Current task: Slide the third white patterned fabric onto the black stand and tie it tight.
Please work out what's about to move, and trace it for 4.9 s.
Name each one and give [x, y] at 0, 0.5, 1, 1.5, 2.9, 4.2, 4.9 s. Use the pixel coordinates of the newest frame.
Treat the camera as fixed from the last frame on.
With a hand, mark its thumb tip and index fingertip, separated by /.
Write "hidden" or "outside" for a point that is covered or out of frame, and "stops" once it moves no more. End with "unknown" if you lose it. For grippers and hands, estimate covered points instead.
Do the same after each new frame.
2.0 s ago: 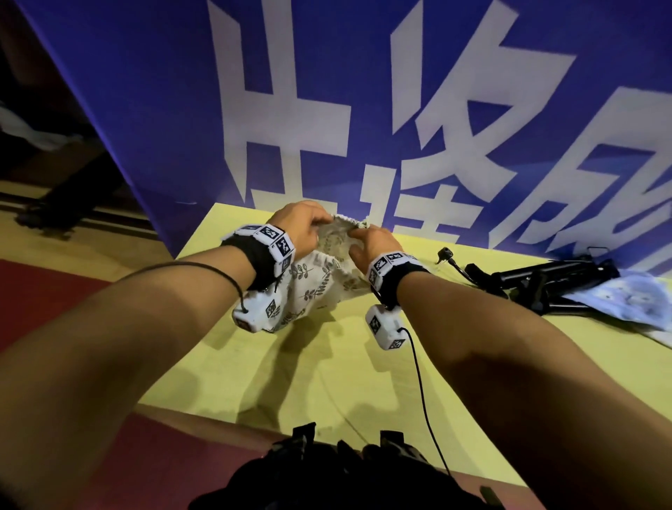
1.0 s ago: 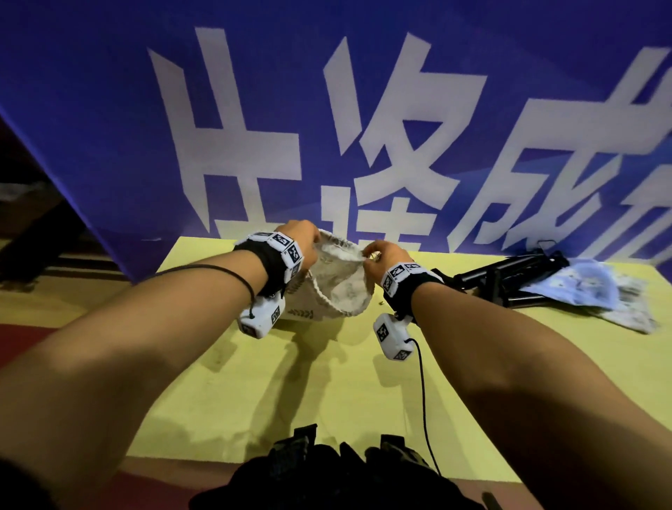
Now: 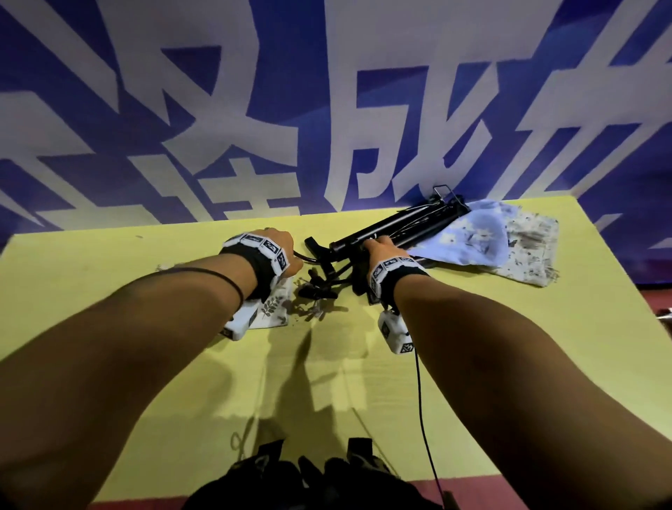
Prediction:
white leaf-patterned drawstring bag: [271, 305] [271, 304] [245, 305] [130, 313] [81, 329] [160, 260] [116, 293]
black stand (T-handled pump): [412, 231] [414, 231] [397, 214] [246, 162] [187, 177] [185, 174] [118, 215]
left hand: [297, 258]/[276, 260] [298, 262]/[276, 265] [247, 255]/[244, 254] [132, 233]/[107, 239] [40, 265]/[46, 260] [101, 193]/[129, 152] [64, 229]/[65, 214]
right hand: [364, 294]/[363, 251] [383, 286]/[372, 253] [355, 259]/[349, 215] [214, 192]/[229, 166] [196, 130]/[200, 152] [137, 199]/[170, 185] [110, 257]/[112, 231]

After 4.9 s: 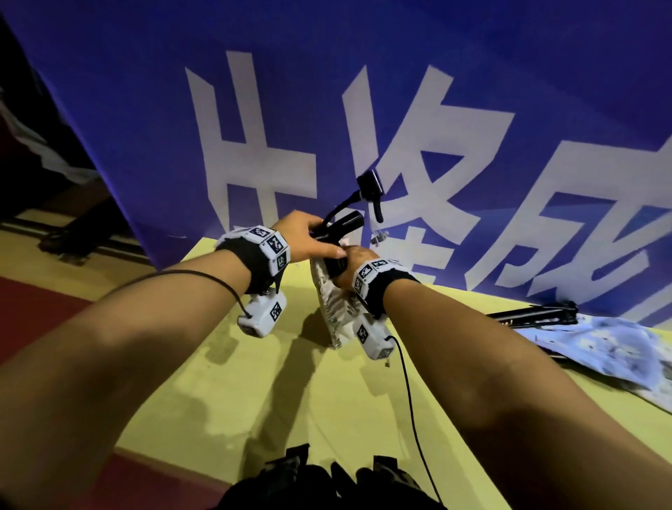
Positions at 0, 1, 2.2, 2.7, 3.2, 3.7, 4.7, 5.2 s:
white leaf-patterned drawstring bag: [336, 305] [358, 291] [364, 299] [354, 304] [353, 292] [351, 291] [345, 286] [332, 284]
black stand (T-handled pump): [335, 247] [351, 237] [362, 246] [356, 250] [360, 244] [345, 236] [353, 230] [350, 234]
left hand: [344, 250]/[332, 239] [352, 232]/[341, 227] [342, 243]/[354, 210] [332, 279]/[318, 291] [318, 238]/[315, 243] [340, 202]/[337, 211] [350, 199]/[320, 181] [359, 222]/[342, 214]
right hand: [336, 277]/[336, 258] [382, 272]/[395, 240] [392, 215]/[381, 214] [393, 212]/[377, 207] [395, 211]/[381, 209] [377, 209]/[362, 207] [385, 219]/[376, 202] [386, 216]/[374, 204]

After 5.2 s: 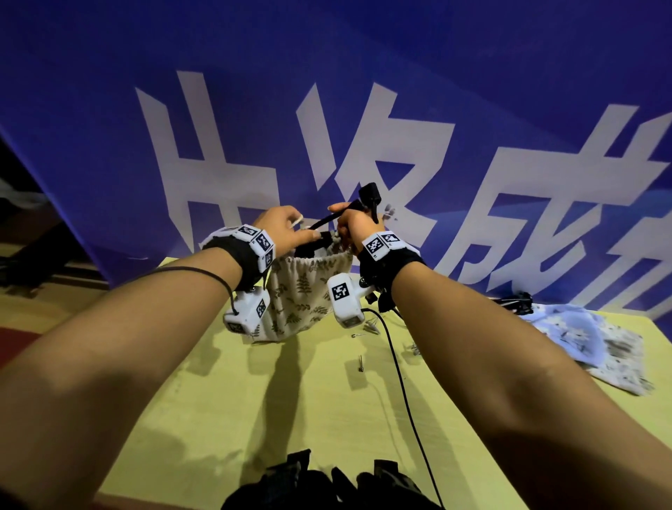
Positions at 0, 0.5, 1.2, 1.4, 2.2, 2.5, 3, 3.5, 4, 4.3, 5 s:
white leaf-patterned drawstring bag: [297, 294] [298, 289] [282, 305] [272, 309] [257, 307] [260, 305] [282, 305] [425, 349] outside outside hidden
black stand (T-handled pump): [312, 244] [312, 229] [282, 248] [268, 249] [257, 241] [251, 232] [273, 217] [447, 207] outside hidden hidden
left hand: [320, 231]/[303, 225] [312, 220]/[291, 234] [271, 206]/[273, 213] [254, 193]/[260, 198] [248, 179]/[251, 184] [278, 203]/[275, 172] [300, 181]/[308, 147] [530, 162]/[530, 145] outside unknown
right hand: [346, 224]/[333, 213] [368, 182]/[361, 164] [293, 220]/[276, 209] [268, 224]/[263, 218] [269, 200]/[251, 197] [274, 168]/[268, 167] [315, 158]/[301, 152] [559, 144]/[558, 110] outside unknown

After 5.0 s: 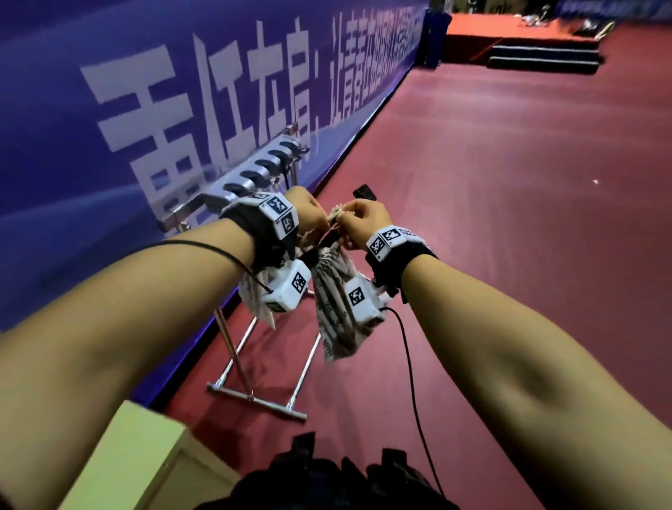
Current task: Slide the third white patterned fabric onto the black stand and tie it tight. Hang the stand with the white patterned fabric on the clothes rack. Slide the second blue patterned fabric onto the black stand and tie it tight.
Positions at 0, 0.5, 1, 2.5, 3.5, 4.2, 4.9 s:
white leaf-patterned drawstring bag: [338, 307] [329, 224] [331, 193] [311, 203] hidden hidden hidden
black stand (T-handled pump): [318, 250] [313, 191] [307, 182] [297, 184] hidden hidden hidden
left hand: [324, 227]/[325, 227] [326, 175]/[327, 166] [301, 169]/[308, 166] [296, 175]/[289, 172] outside outside outside
right hand: [341, 219]/[336, 219] [323, 171]/[328, 174] [303, 170]/[310, 168] [299, 171]/[293, 170] outside outside outside

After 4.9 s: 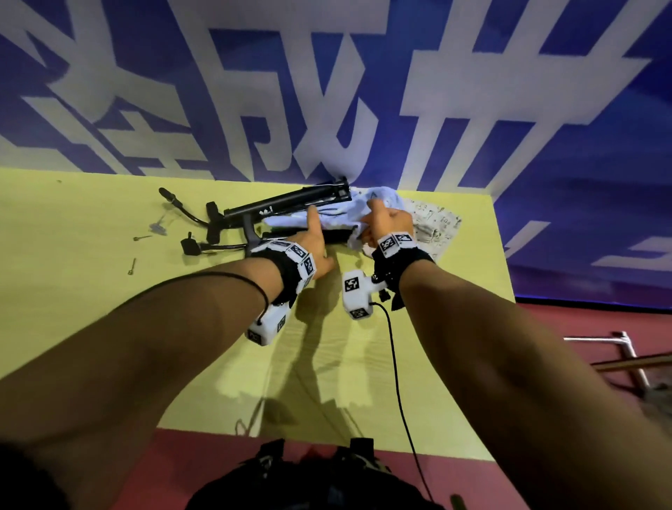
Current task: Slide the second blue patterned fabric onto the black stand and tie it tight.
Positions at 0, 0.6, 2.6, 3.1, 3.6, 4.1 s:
blue floral drawstring bag: [346, 211] [296, 199] outside outside [22, 234] outside
left hand: [333, 258]/[316, 207] [271, 164]/[263, 184] outside unknown
right hand: [368, 203]/[360, 220] [333, 178]/[350, 192] [14, 282]/[22, 271] unknown

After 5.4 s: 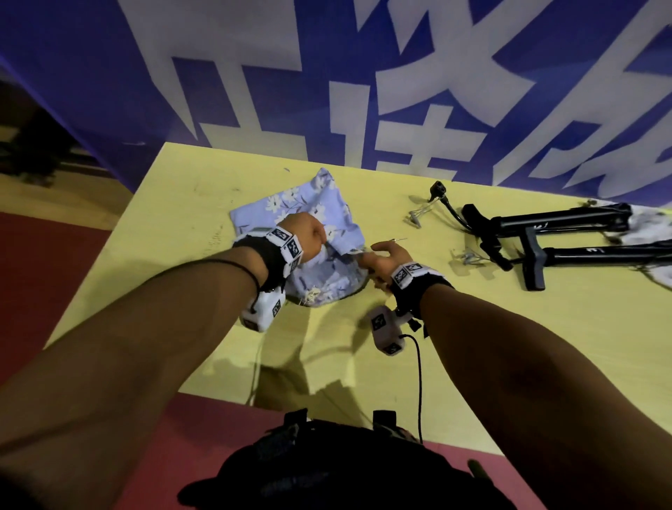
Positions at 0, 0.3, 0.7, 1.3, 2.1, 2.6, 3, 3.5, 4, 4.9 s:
blue floral drawstring bag: [310, 231] [315, 227] [324, 227] [344, 235] [390, 246] [420, 259] [430, 263] [425, 261] [364, 236] [316, 239]
black stand (T-handled pump): [598, 256] [598, 256] [598, 256] [598, 256] [598, 256] [601, 254] [598, 257] [581, 241] [474, 159] [428, 42]
left hand: [314, 233]/[321, 247] [342, 229]/[343, 220] [345, 245]/[349, 215] [362, 234]/[381, 211] [397, 197]/[406, 201] [441, 223]/[442, 220] [457, 226]/[471, 219] [440, 209]/[445, 209] [362, 175]/[382, 165] [304, 197]/[317, 165]
right hand: [359, 258]/[369, 254] [405, 266]/[416, 269] [403, 286]/[413, 280] [373, 257]/[376, 256] [458, 221]/[459, 224] [539, 281]/[550, 244] [544, 277]/[542, 248] [516, 269]/[517, 224] [478, 175]/[471, 157] outside

